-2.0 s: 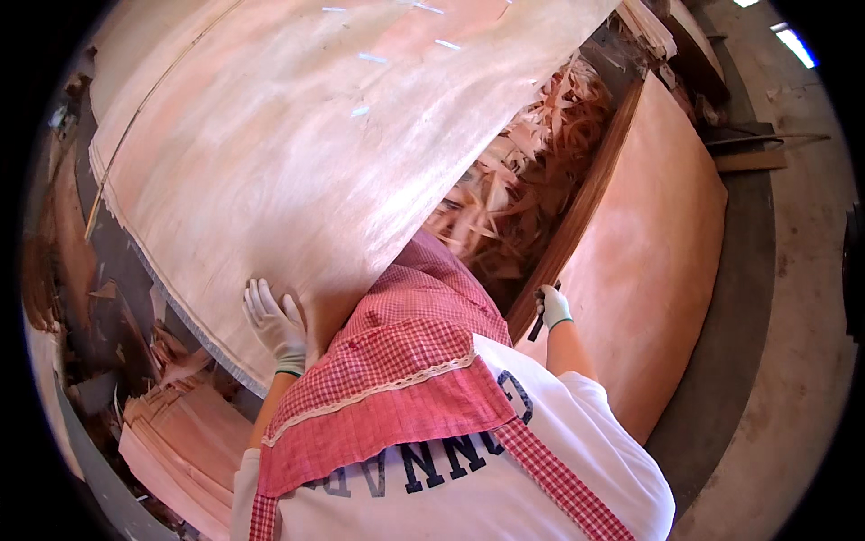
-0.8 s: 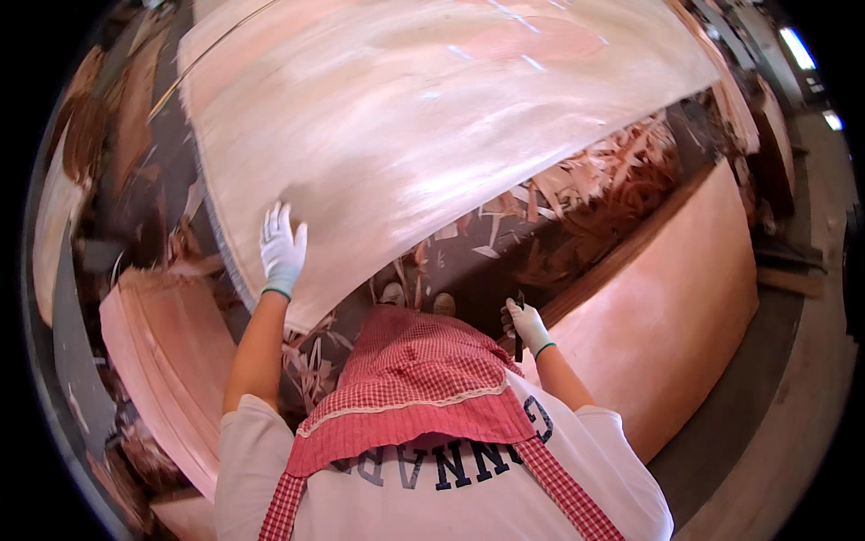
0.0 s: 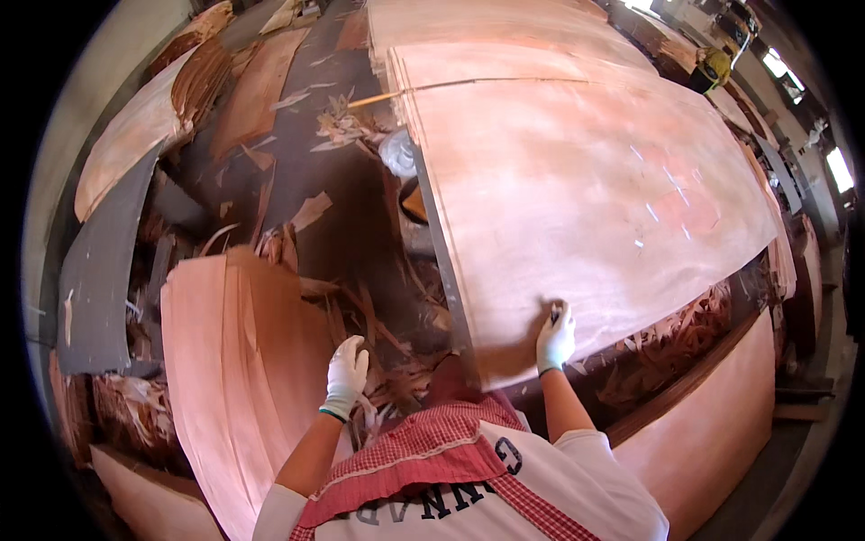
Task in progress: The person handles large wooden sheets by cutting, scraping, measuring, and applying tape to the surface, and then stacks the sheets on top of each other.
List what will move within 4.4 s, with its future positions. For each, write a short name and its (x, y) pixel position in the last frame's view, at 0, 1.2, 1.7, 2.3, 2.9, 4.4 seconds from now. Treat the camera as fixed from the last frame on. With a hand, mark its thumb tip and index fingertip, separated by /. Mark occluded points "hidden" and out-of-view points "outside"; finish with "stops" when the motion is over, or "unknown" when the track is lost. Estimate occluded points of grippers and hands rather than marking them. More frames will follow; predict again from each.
black utility knife: (554, 316) (465, 225) (444, 143) (467, 117) (474, 213) outside
long thin bamboo stick: (480, 81) (503, 72) (507, 73) (462, 98) (415, 129) outside
large veneer sheet with tape patches: (615, 216) (615, 216) (615, 216) (623, 175) (641, 231) (678, 363)
left hand: (365, 351)/(361, 338) (387, 130)/(379, 130) (414, 75)/(407, 67) (434, 91)/(437, 82) (405, 134)/(405, 144) (455, 395)/(459, 394)
right hand: (553, 315)/(563, 304) (465, 222)/(468, 223) (442, 139)/(446, 140) (478, 99)/(476, 103) (488, 196)/(485, 199) outside

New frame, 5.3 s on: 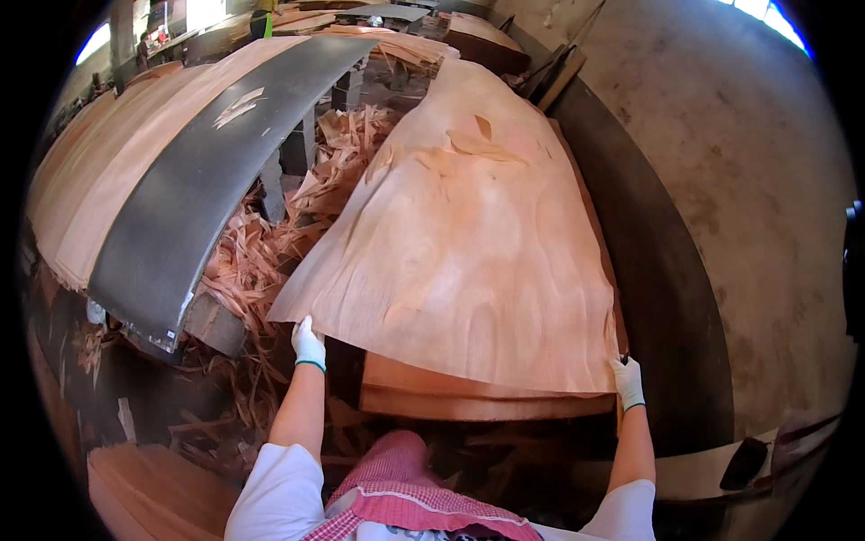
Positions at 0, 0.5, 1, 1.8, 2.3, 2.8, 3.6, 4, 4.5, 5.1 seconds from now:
black utility knife: (624, 362) (646, 368) (637, 355) (625, 363) (623, 361) (621, 368) (602, 378) (599, 407) (639, 417) (658, 389)
long thin bamboo stick: (620, 331) hidden hidden hidden hidden (626, 406) (595, 371) (615, 383) (638, 397) (637, 282)
large veneer sheet with tape patches: (466, 223) (516, 228) (518, 242) (508, 257) (489, 288) (487, 295) (520, 328) (545, 305) (560, 278) (491, 259)
left hand: (307, 315)/(305, 312) (348, 347)/(344, 345) (379, 345)/(373, 343) (404, 368)/(394, 370) (407, 377)/(403, 380) (410, 389)/(409, 391) (393, 392)/(394, 395) (519, 402)/(515, 389) (509, 408)/(507, 392) (511, 408)/(506, 391)
right hand: (611, 357)/(611, 363) (634, 363)/(636, 366) (631, 351)/(636, 350) (621, 360)/(627, 358) (619, 358)/(626, 358) (614, 364)/(622, 364) (596, 379)/(603, 381) (597, 406)/(603, 403) (636, 412)/(641, 416) (653, 379)/(658, 383)

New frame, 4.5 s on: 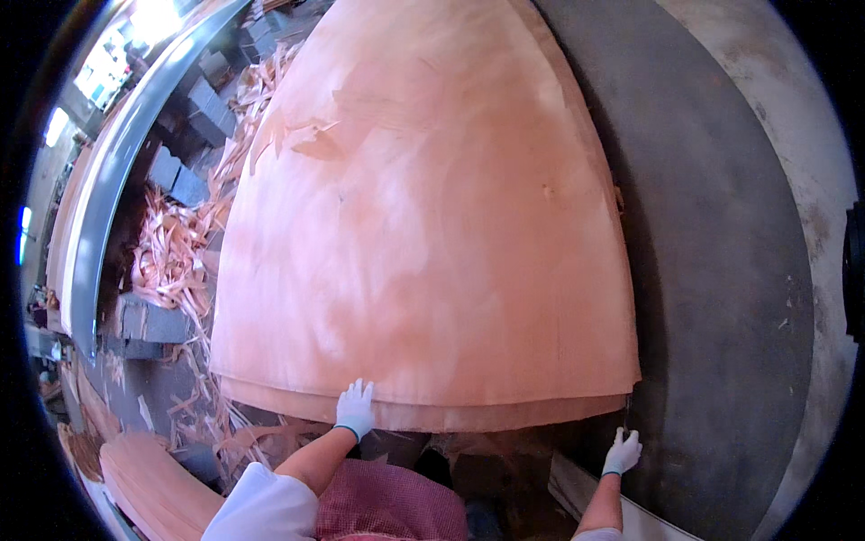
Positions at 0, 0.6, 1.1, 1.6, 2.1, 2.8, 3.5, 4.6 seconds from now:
black utility knife: (626, 437) (663, 404) (404, 433) (293, 453) (303, 445) (199, 387) (147, 362) (151, 388)
long thin bamboo stick: (627, 406) (636, 171) (345, 78) (199, 180) (153, 283) (106, 307) (148, 310) (150, 315)
large veneer sheet with tape patches: (432, 189) (415, 171) stops
left hand: (369, 408)/(370, 384) (370, 409)/(368, 383) (381, 349)/(394, 343) (202, 336)/(204, 337) (180, 435)/(182, 432) (131, 408)/(134, 410) (113, 420)/(112, 420) (104, 425)/(101, 423)
right hand: (621, 429)/(631, 434) (655, 383)/(665, 391) (392, 415)/(395, 426) (273, 425)/(280, 426) (290, 442)/(295, 444) (193, 386)/(204, 389) (144, 351)/(152, 355) (143, 366)/(152, 371)

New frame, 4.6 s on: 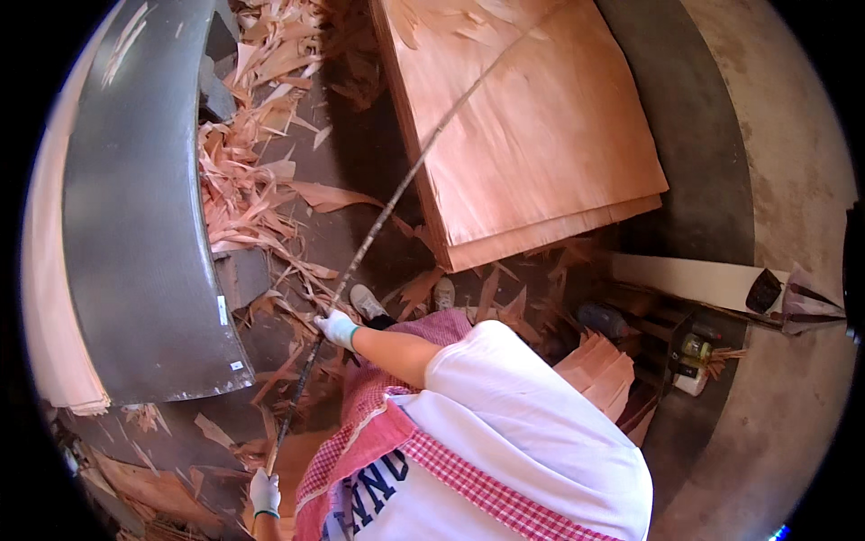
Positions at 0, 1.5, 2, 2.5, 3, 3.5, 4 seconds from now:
black utility knife: (339, 341) (498, 126) (510, 54) (504, 15) outside (462, 52) (410, 99)
bunch of small veneer scraps: (426, 20) (426, 20) (436, 26) (315, 31) (356, 7) (281, 64) outside
pale leaf-shaped veneer scraps: (496, 13) (496, 13) (496, 13) (481, 16) outside (335, 42) hidden
left hand: (276, 478)/(268, 481) (311, 12)/(307, 5) (447, 22)/(445, 22) (286, 12)/(279, 11) outside (262, 54)/(258, 45) unknown
right hand: (313, 319)/(323, 318) (498, 103)/(492, 110) (502, 48)/(503, 54) (486, 4)/(487, 5) outside (450, 34)/(447, 42) (392, 76)/(390, 88)

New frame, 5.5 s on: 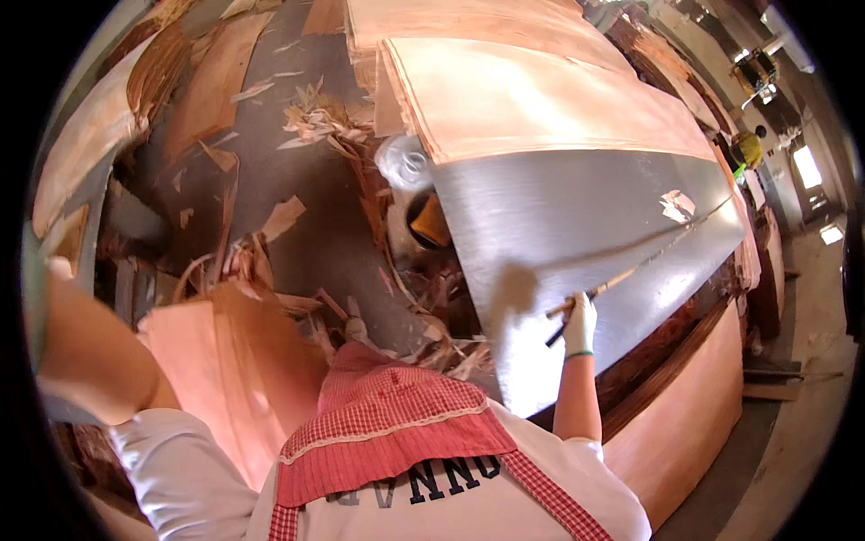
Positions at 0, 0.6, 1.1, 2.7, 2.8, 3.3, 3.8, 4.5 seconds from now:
black utility knife: (569, 321) (471, 182) (470, 115) (454, 21) (471, 35) (501, 163) (549, 287) (557, 369)
long thin bamboo stick: (638, 266) (528, 163) (501, 106) (542, 110) (481, 211) (469, 314) (494, 383) hidden
large veneer sheet with a jagged tear: (541, 101) (541, 101) (526, 98) (526, 49) (536, 57) (545, 88) (580, 144) (590, 190)
left hand: (187, 19)/outside (359, 140)/(348, 144) (367, 95)/(359, 97) (388, 6)/(401, 18) (390, 20)/(403, 36) (383, 45)/(390, 52) (431, 92)/(430, 99) (426, 141)/(427, 142)
right hand: (572, 291)/(565, 297) (474, 156)/(469, 162) (464, 101)/(460, 106) (476, 5)/(476, 12) (495, 20)/(495, 28) (516, 147)/(508, 156) (572, 263)/(567, 273) (557, 359)/(558, 370)

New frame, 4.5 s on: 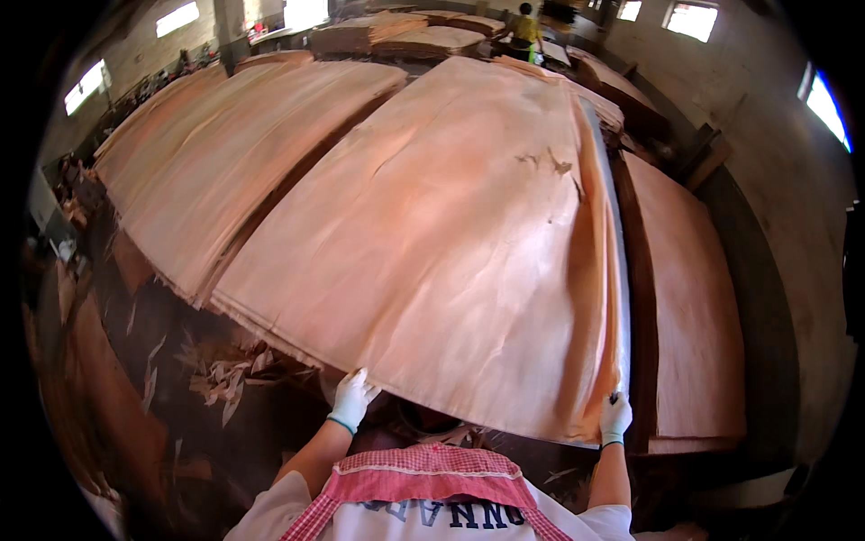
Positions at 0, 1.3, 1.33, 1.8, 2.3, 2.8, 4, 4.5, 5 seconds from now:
black utility knife: (614, 400) (619, 463) (621, 462) (650, 474) (568, 427) (513, 419) outside outside outside
long thin bamboo stick: hidden (622, 451) (623, 452) (655, 452) (586, 341) (375, 212) hidden hidden hidden
large veneer sheet with a jagged tear: (493, 243) (571, 274) (573, 274) (582, 281) hidden hidden hidden hidden hidden
left hand: (361, 371)/(362, 370) (436, 386)/(406, 358) (435, 386)/(405, 358) (434, 385)/(404, 357) (496, 366)/(480, 347) (330, 333)/(325, 331) outside outside outside
right hand: (608, 396)/(614, 399) (616, 459)/(618, 466) (617, 459)/(619, 466) (651, 468)/(653, 475) (562, 424)/(562, 421) (508, 417)/(508, 416) outside outside outside

